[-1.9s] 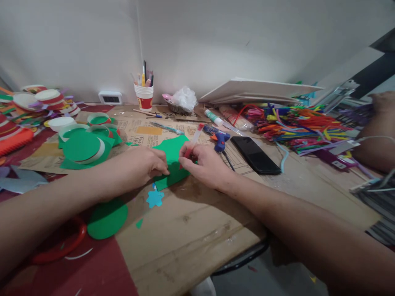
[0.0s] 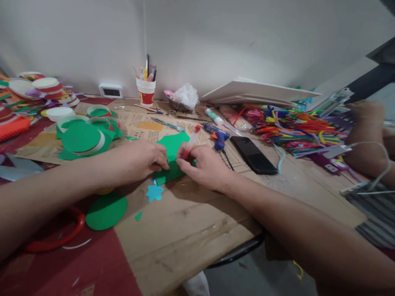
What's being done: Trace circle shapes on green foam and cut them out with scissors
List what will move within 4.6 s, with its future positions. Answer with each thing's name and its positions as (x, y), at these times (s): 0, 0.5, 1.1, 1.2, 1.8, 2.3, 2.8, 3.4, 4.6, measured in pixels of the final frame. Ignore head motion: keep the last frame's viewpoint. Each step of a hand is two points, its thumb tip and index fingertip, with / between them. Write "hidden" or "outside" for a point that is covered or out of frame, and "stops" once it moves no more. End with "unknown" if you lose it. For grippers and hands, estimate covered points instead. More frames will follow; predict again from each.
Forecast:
red and translucent pen: (189, 145) (189, 145) (188, 147) (188, 147) (187, 148) (187, 148) (186, 149) (186, 149) (184, 151)
left hand: (160, 166)/(166, 172) (161, 166)/(165, 173) (161, 166)/(166, 173) (162, 166)/(166, 173) (163, 166)/(167, 173) (163, 167)/(165, 174) (162, 165)/(163, 173) (161, 166)/(160, 175) (160, 165)/(158, 176)
right hand: (178, 161)/(182, 168) (178, 163)/(180, 169) (177, 165)/(180, 171) (177, 166)/(179, 171) (176, 167)/(178, 172) (176, 167)/(178, 172) (174, 168)/(178, 173) (173, 169)/(176, 175) (171, 171)/(174, 176)

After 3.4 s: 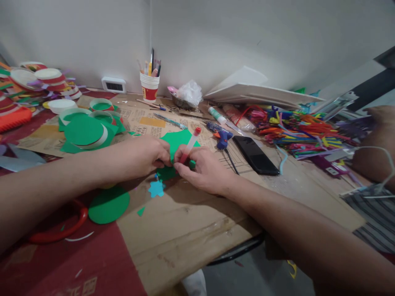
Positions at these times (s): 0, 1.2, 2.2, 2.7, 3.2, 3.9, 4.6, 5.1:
left hand: (163, 162)/(163, 171) (163, 161)/(160, 172) (152, 160)/(160, 169) unknown
right hand: (177, 165)/(179, 172) (174, 167)/(177, 173) (171, 168)/(174, 173) (170, 168)/(173, 174) (169, 169)/(173, 174) (165, 169)/(167, 174) stops

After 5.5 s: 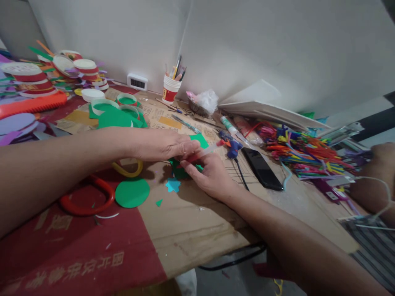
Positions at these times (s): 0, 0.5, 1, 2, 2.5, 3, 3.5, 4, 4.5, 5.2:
red and translucent pen: (204, 152) (201, 153) (201, 153) (201, 153) (202, 152) (228, 139) (214, 151) (210, 155) (207, 156) (206, 156)
left hand: (199, 146)/(184, 162) (201, 146)/(182, 162) (200, 149)/(183, 161) (202, 150)/(184, 162) (202, 152)/(186, 163) (199, 159)/(179, 168) (193, 159)/(181, 169) (196, 157)/(180, 168) stops
right hand: (184, 162)/(182, 167) (180, 160)/(182, 169) (181, 162)/(181, 170) (184, 164)/(185, 173) (186, 164)/(188, 172) (209, 142)/(211, 148) (192, 160)/(192, 164) (186, 163)/(184, 167) stops

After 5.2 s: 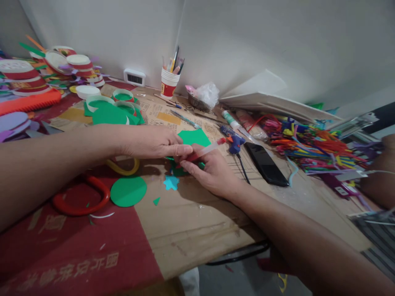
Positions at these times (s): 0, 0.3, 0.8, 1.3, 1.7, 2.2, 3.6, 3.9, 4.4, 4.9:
red and translucent pen: (205, 151) (205, 151) (206, 150) (206, 150) (206, 150) (229, 135) (213, 142) (210, 143) (210, 143) (208, 138)
irregular green foam sheet: (191, 151) (191, 152) (191, 152) (191, 151) (191, 151) (194, 151) (184, 142) (183, 147) stops
left hand: (194, 153)/(179, 165) (193, 154)/(179, 164) (193, 154)/(179, 164) (194, 154)/(179, 165) (195, 154)/(180, 166) (192, 159)/(179, 167) (213, 212)/(193, 167) (217, 227)/(193, 176) (222, 260)/(200, 181) (222, 255)/(201, 183)
right hand: (182, 162)/(181, 167) (183, 162)/(182, 167) (184, 162)/(183, 168) (183, 162)/(184, 168) (184, 163)/(185, 169) (205, 138)/(207, 143) (194, 144)/(191, 151) (194, 144)/(190, 150) (191, 145)/(189, 148) (189, 142)/(187, 147)

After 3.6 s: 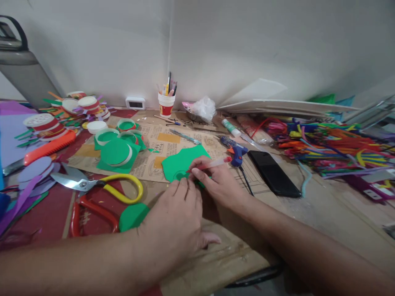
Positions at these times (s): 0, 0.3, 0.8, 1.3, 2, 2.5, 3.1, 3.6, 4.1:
red and translucent pen: (211, 164) (208, 166) (209, 166) (205, 162) (189, 165) (188, 167) (189, 166) stops
left hand: (217, 237)/(195, 189) (224, 253)/(196, 197) (230, 290)/(204, 201) (229, 285)/(205, 203) (229, 281)/(205, 199) (228, 279)/(204, 199) (230, 282)/(204, 199) (229, 280)/(205, 199) (232, 283)/(205, 201)
right hand: (192, 168)/(191, 175) (192, 168)/(190, 174) (191, 169)/(189, 171) (188, 168)/(187, 171) (174, 177)/(178, 185) (173, 178)/(176, 186) (173, 177)/(176, 183) (174, 175)/(175, 181) (174, 173)/(176, 177)

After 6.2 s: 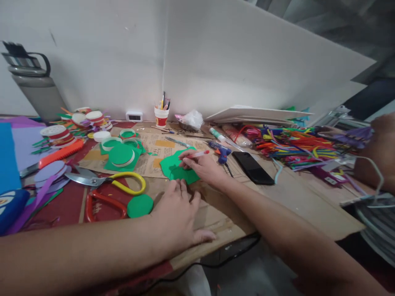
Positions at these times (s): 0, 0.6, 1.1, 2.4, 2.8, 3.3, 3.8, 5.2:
red and translucent pen: (194, 156) (196, 159) (194, 159) (194, 158) (195, 160) (199, 159) (195, 163) (191, 165)
green foam circle: (140, 206) (144, 209) (148, 211) (173, 163) (173, 165) (175, 164) (175, 166) (172, 163)
left hand: (215, 235)/(197, 191) (207, 200)/(190, 182) (142, 201)/(160, 196) (169, 160)/(164, 162) (169, 160)/(168, 160) (169, 164)/(168, 162) (168, 164)/(171, 162) (165, 159)/(165, 160)
right hand: (184, 159)/(180, 162) (184, 163)/(181, 167) (185, 163)/(182, 170) (185, 162)/(180, 164) (185, 163)/(180, 165) (186, 161)/(179, 164) (183, 167)/(177, 172) (180, 164)/(175, 167)

